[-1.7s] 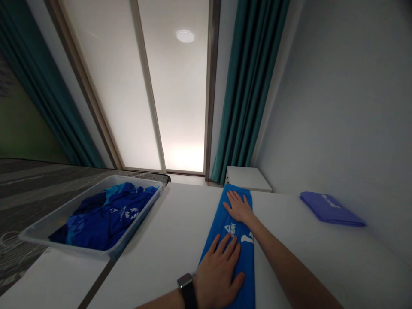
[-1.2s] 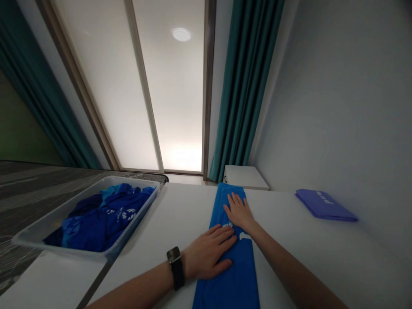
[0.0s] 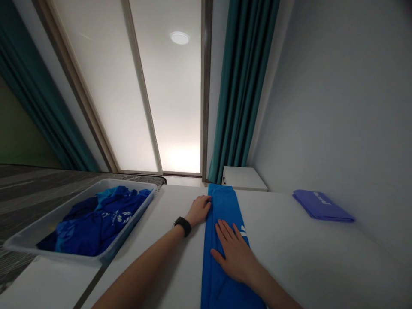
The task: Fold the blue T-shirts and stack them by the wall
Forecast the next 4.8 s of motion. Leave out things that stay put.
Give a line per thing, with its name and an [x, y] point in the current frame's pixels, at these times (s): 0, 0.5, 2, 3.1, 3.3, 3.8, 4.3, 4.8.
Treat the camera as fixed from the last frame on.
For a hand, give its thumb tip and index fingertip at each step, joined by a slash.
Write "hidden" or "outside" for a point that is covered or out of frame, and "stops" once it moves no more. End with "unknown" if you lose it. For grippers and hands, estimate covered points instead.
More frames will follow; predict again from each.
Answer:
left hand: [210, 202]/[212, 197] [214, 189]/[216, 190] [215, 188]/[216, 188] [220, 203]/[221, 193] [220, 202]/[220, 192] [217, 212]/[218, 198] [211, 198]/[213, 192] [211, 188]/[213, 191]

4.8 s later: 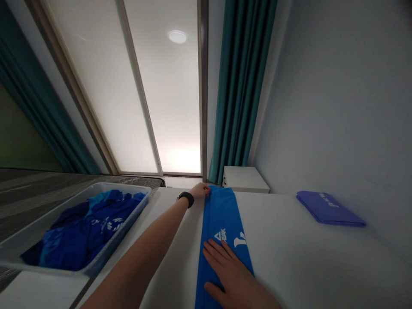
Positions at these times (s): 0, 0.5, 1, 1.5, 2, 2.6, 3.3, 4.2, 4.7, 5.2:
bright blue T-shirt with white marathon print: [223, 243] [223, 242] [223, 242] [223, 243] [222, 243] [224, 250] [224, 255] [224, 270] [226, 274] [225, 298]
left hand: [209, 190]/[211, 193] [215, 192]/[212, 195] [214, 192]/[212, 192] [213, 192]/[213, 188] [213, 196]/[216, 189] [217, 221]/[217, 204] [211, 263]/[214, 235] outside outside outside

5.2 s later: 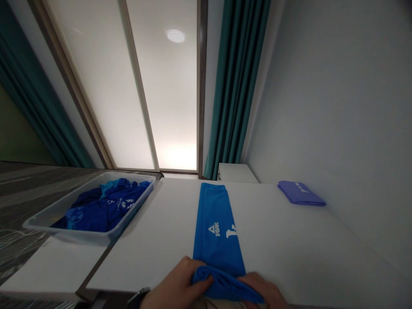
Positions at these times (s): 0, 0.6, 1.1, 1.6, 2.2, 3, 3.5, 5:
bright blue T-shirt with white marathon print: [218, 240] [217, 222] [217, 223] [216, 223] [216, 223] [216, 222] [215, 223] [213, 234]
left hand: [216, 276]/[210, 295] [209, 210]/[208, 211] [202, 211]/[203, 211] [202, 213]/[203, 212] [200, 212]/[201, 209] [201, 217]/[203, 212] [201, 220]/[202, 212] [199, 230]/[199, 229]

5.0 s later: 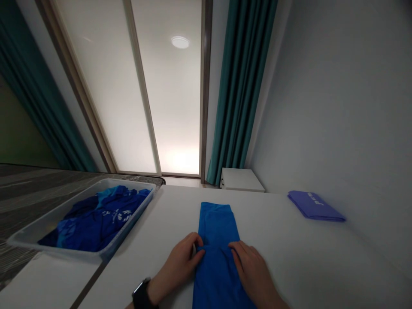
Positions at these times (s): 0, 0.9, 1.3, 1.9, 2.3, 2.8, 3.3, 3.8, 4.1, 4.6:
bright blue T-shirt with white marathon print: [219, 256] [221, 260] [222, 264] [223, 267] [221, 262] [218, 247] [219, 250] [219, 250] [219, 247] [219, 247]
left hand: [202, 251]/[202, 249] [210, 295]/[215, 268] [197, 308]/[203, 294] outside/[202, 308] outside/[224, 287] [211, 304]/[222, 269] [202, 308]/[224, 299] outside/[220, 297] [221, 277]/[226, 248] [219, 276]/[222, 244]
right hand: [235, 251]/[227, 250] [239, 256]/[236, 244] [241, 261]/[236, 248] [241, 268]/[237, 254] [223, 306]/[221, 270] [220, 279]/[219, 250] outside/[227, 276] outside/[226, 276] [237, 269]/[224, 250] [224, 266]/[221, 241]

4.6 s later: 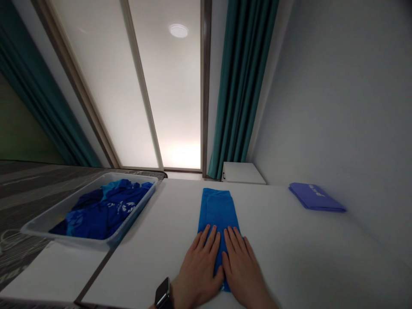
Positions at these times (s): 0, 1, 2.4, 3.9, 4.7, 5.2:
left hand: [219, 261]/[223, 233] [213, 286]/[218, 278] unknown
right hand: [225, 253]/[222, 230] [238, 287]/[233, 281] [226, 216]/[224, 217] [232, 205]/[229, 206] [230, 204]/[228, 209] [237, 202]/[234, 202]

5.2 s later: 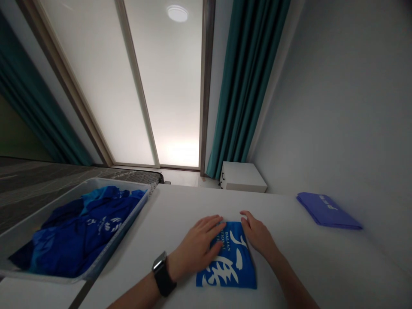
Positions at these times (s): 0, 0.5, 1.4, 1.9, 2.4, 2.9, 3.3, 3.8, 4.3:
bright blue T-shirt with white marathon print: [226, 255] [228, 253] [223, 253] [225, 259] [213, 258] [217, 259] stops
left hand: [220, 242]/[227, 225] [231, 264]/[234, 236] [223, 253]/[225, 227] [220, 259]/[225, 241] [233, 270]/[235, 239] [238, 268]/[234, 239] [222, 256]/[226, 230] [215, 245]/[220, 227] [199, 226]/[203, 218]
right hand: [243, 218]/[239, 215] [240, 224]/[235, 218] [227, 242]/[225, 225] [235, 250]/[234, 236] [250, 275]/[243, 253] [244, 232]/[239, 219] [236, 239]/[231, 223] [226, 250]/[227, 230] [236, 257]/[231, 248]

